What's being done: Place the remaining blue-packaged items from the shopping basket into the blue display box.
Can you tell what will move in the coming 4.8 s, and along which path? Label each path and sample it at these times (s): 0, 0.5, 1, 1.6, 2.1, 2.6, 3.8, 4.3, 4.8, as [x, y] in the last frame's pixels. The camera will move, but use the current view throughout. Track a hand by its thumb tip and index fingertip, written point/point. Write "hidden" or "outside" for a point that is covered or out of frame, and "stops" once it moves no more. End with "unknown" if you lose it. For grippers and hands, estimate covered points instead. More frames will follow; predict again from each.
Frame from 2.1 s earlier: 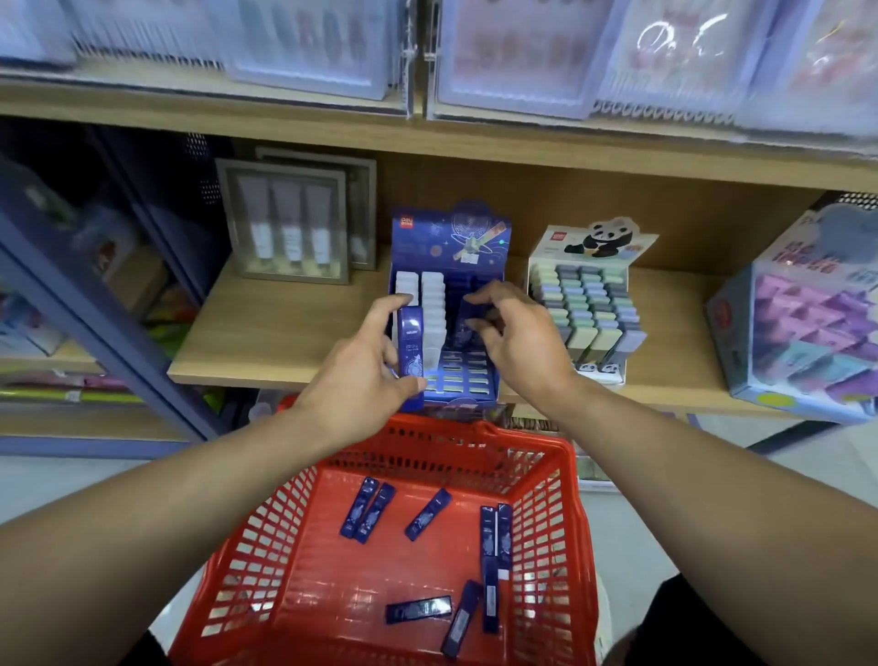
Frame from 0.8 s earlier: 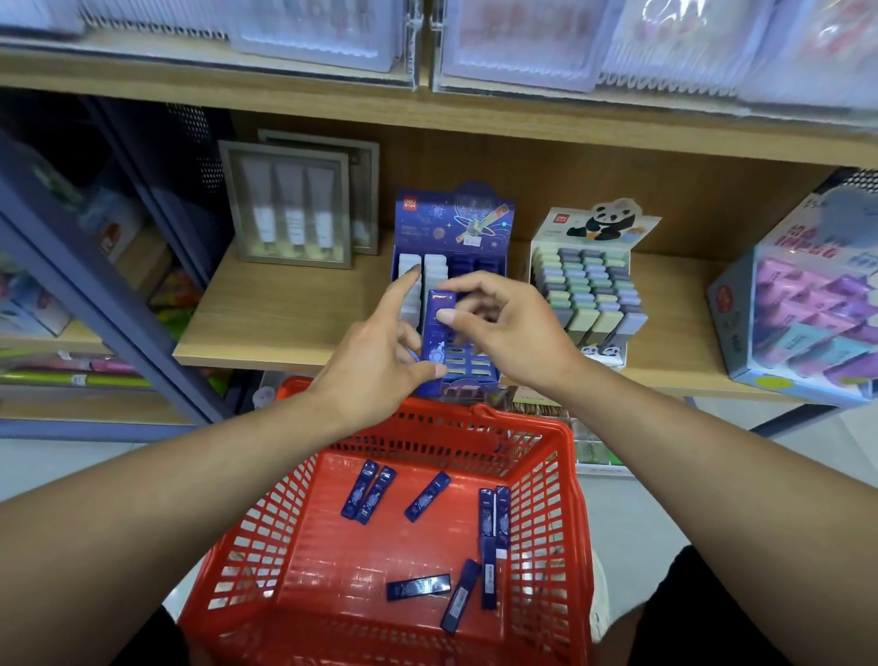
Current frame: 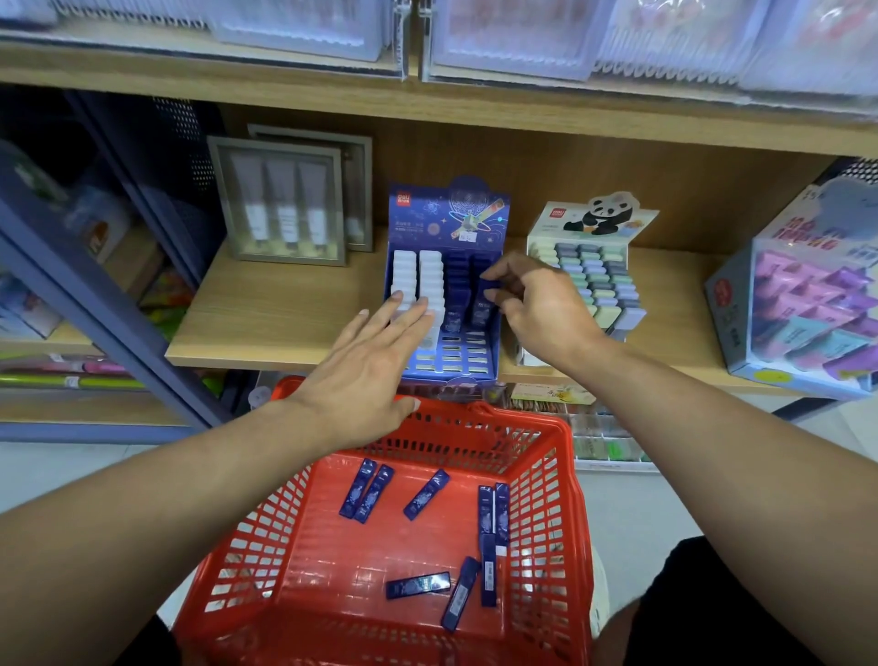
slim dark blue pack: [425, 493] [425, 493] [425, 493] [425, 493] [426, 482] [424, 494] [492, 313] [471, 317] [461, 319]
slim dark blue pack: [373, 492] [373, 492] [373, 492] [373, 492] [384, 472] [381, 514] [436, 336] [415, 328] [413, 324]
left hand: [423, 398]/[433, 300] [425, 397]/[434, 303] [422, 402]/[434, 325] [355, 501]/[347, 499] [372, 496]/[376, 486] [381, 539]/[375, 542] [441, 380]/[416, 368] [420, 366]/[402, 360] [418, 359]/[400, 353]
right hand: [495, 289]/[485, 279] [500, 288]/[487, 284] [508, 294]/[480, 283] [444, 482]/[426, 480] [447, 499]/[426, 480] [431, 518]/[447, 508] [502, 293]/[501, 278] [477, 307]/[471, 294] [479, 297]/[469, 291]

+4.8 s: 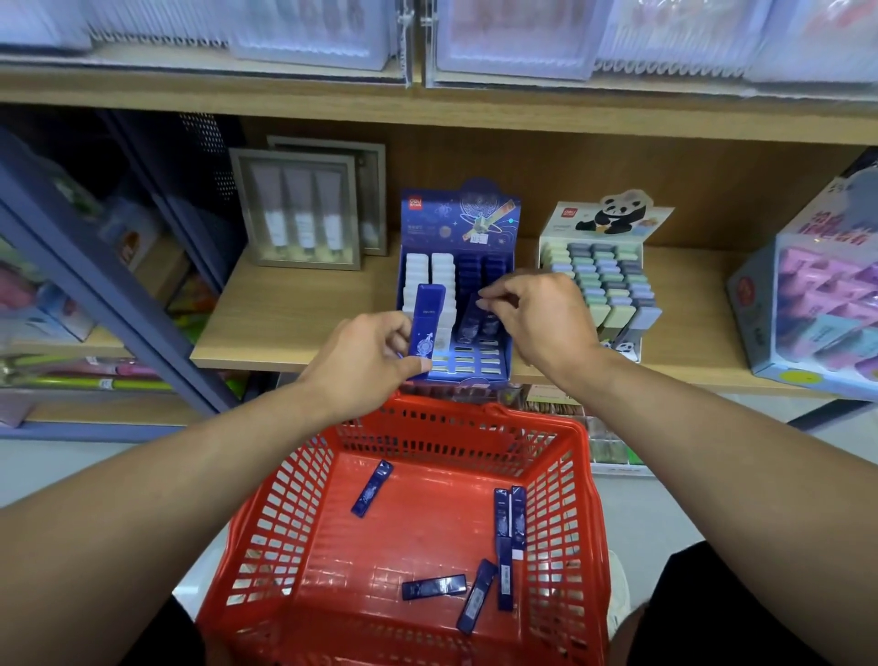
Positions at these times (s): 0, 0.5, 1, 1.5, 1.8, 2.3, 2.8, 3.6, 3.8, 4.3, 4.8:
slim dark blue pack: [425, 325] [435, 328] [440, 336] [500, 311] [495, 314] [498, 319] [493, 318] [493, 310] stops
slim dark blue pack: [476, 595] [476, 595] [476, 595] [476, 595] [476, 595] [476, 595] [476, 595] [476, 595] [476, 595] [462, 600] [451, 526]
slim dark blue pack: [434, 586] [434, 586] [434, 586] [434, 586] [434, 586] [434, 586] [434, 586] [434, 586] [441, 586] [424, 577] [394, 476]
left hand: [430, 359]/[412, 354] [441, 364]/[423, 355] [447, 373]/[433, 366] [440, 368]/[444, 289] [443, 394]/[448, 300] [440, 396]/[450, 310] [436, 402]/[451, 321] [390, 562]/[398, 540] [415, 592]/[420, 575] [417, 574]/[420, 561] [392, 485]/[397, 462]
right hand: [490, 297]/[481, 292] [492, 299]/[472, 294] [472, 282]/[464, 275] [509, 294]/[510, 276] [502, 297]/[504, 291] [515, 298]/[509, 296] [518, 299]/[497, 297] [505, 549]/[494, 544] [480, 568]/[469, 558] [482, 574]/[475, 570] [446, 542]/[459, 518]

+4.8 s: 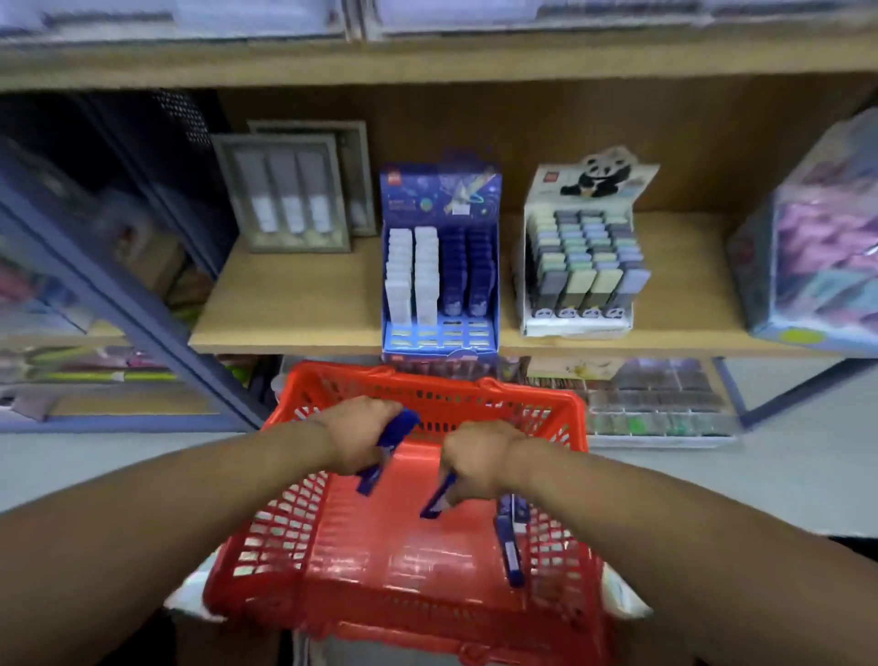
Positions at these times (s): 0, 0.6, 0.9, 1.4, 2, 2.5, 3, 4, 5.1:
slim dark blue pack: [440, 494] [462, 304] [467, 303] [448, 295] [442, 301] [438, 294] [441, 296] [449, 296] [449, 302]
slim dark blue pack: [387, 450] [392, 342] [392, 336] [384, 328] [379, 321] [381, 323] [385, 326] [394, 336] [484, 294]
left hand: [385, 458]/[390, 437] [412, 354]/[410, 332] [414, 349]/[409, 331] [407, 338]/[401, 328] [403, 331]/[396, 320] [402, 333]/[396, 320] [404, 338]/[395, 327] [411, 347]/[400, 338] [414, 365]/[399, 269]
right hand: [437, 510]/[452, 489] [476, 314]/[467, 317] [491, 306]/[485, 294] [460, 294]/[463, 287] [457, 295]/[451, 279] [457, 267]/[450, 262] [454, 267]/[449, 266] [464, 280]/[452, 280] [495, 270]/[489, 262]

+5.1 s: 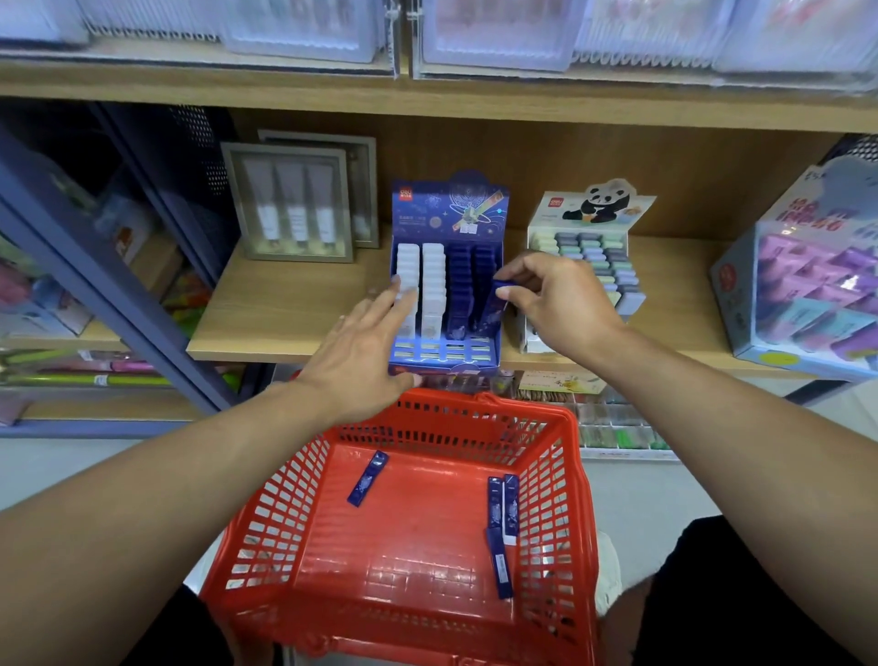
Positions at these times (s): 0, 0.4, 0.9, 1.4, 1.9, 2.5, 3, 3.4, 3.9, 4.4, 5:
slim dark blue pack: [499, 563] [499, 563] [499, 563] [499, 563] [499, 563] [499, 563] [469, 549] [450, 541] [427, 510] [517, 356] [460, 315]
slim dark blue pack: [368, 478] [368, 478] [368, 478] [368, 478] [368, 478] [368, 478] [373, 469] [374, 468] [399, 489] [397, 393] [407, 342]
left hand: [422, 377]/[410, 281] [424, 375]/[403, 277] [426, 377]/[409, 280] [432, 389]/[413, 288] [423, 383]/[409, 282] [401, 418]/[383, 418] [366, 496]/[357, 482] [373, 484]/[361, 474] [389, 512]/[392, 493] [408, 397]/[431, 357] [417, 340]/[430, 278]
right hand: [504, 286]/[499, 278] [496, 304]/[491, 301] [500, 293]/[495, 286] [503, 297]/[494, 293] [491, 299]/[486, 292] [448, 360]/[456, 361] [486, 528]/[489, 521] [467, 537]/[458, 523] [443, 519]/[434, 508] [496, 336]/[479, 315] [468, 306]/[463, 293]

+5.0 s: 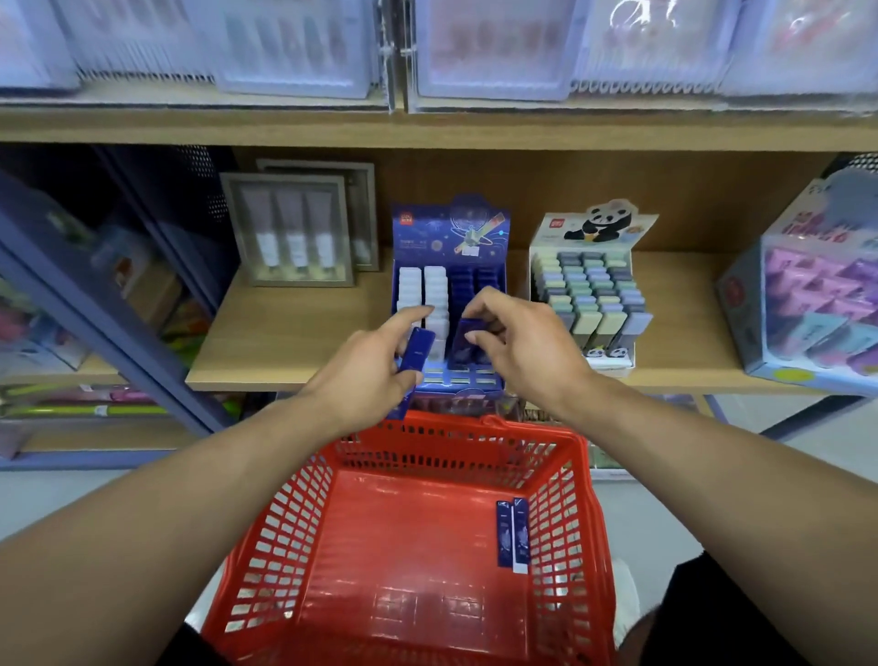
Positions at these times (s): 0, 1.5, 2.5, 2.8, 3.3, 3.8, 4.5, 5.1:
slim dark blue pack: [410, 369] [430, 368] [486, 345] [490, 344] stops
left hand: [420, 367]/[433, 304] [442, 374]/[427, 281] [448, 407]/[438, 304] [445, 407]/[438, 303] [447, 409]/[438, 304] [448, 405]/[440, 298] [463, 369]/[438, 380] [448, 568]/[447, 557]
right hand: [471, 332]/[466, 319] [451, 324]/[451, 309] [483, 337]/[479, 329] [495, 319]/[490, 309] [495, 329]/[492, 323] [496, 324]/[491, 317] [522, 400]/[522, 407] [508, 533]/[517, 518]

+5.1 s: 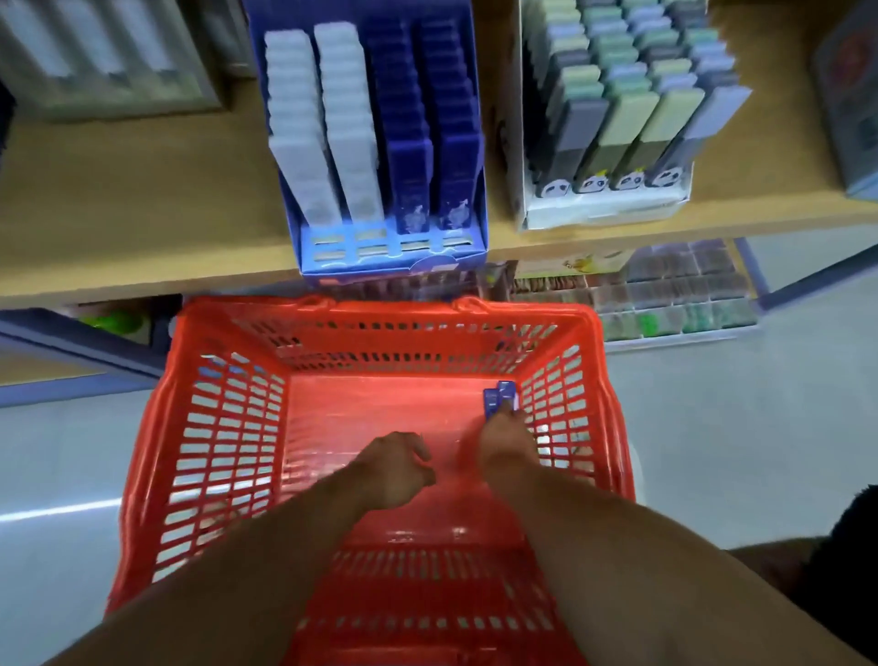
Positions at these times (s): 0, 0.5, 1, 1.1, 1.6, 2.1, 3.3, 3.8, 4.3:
slim dark blue pack: [491, 404] [471, 411] [428, 493] [429, 492] [421, 474] [346, 412] [325, 250] stops
slim dark blue pack: [508, 397] [467, 403] [432, 468] [438, 468] [453, 451] [463, 383] [418, 198] [424, 200] [413, 201]
left hand: [430, 477]/[428, 467] [449, 488]/[447, 482] [421, 492]/[425, 491] [420, 495]/[426, 491] [415, 494]/[419, 478] [348, 434]/[329, 425] [326, 253]/[292, 250] [334, 250]/[306, 243] [343, 255]/[310, 250]
right hand: [498, 425]/[508, 406] [483, 426]/[489, 417] [439, 494]/[439, 484] [437, 502]/[437, 490] [450, 465]/[456, 469] [459, 412]/[463, 392] [407, 178]/[400, 149] [431, 158]/[428, 144] [401, 131]/[399, 128]

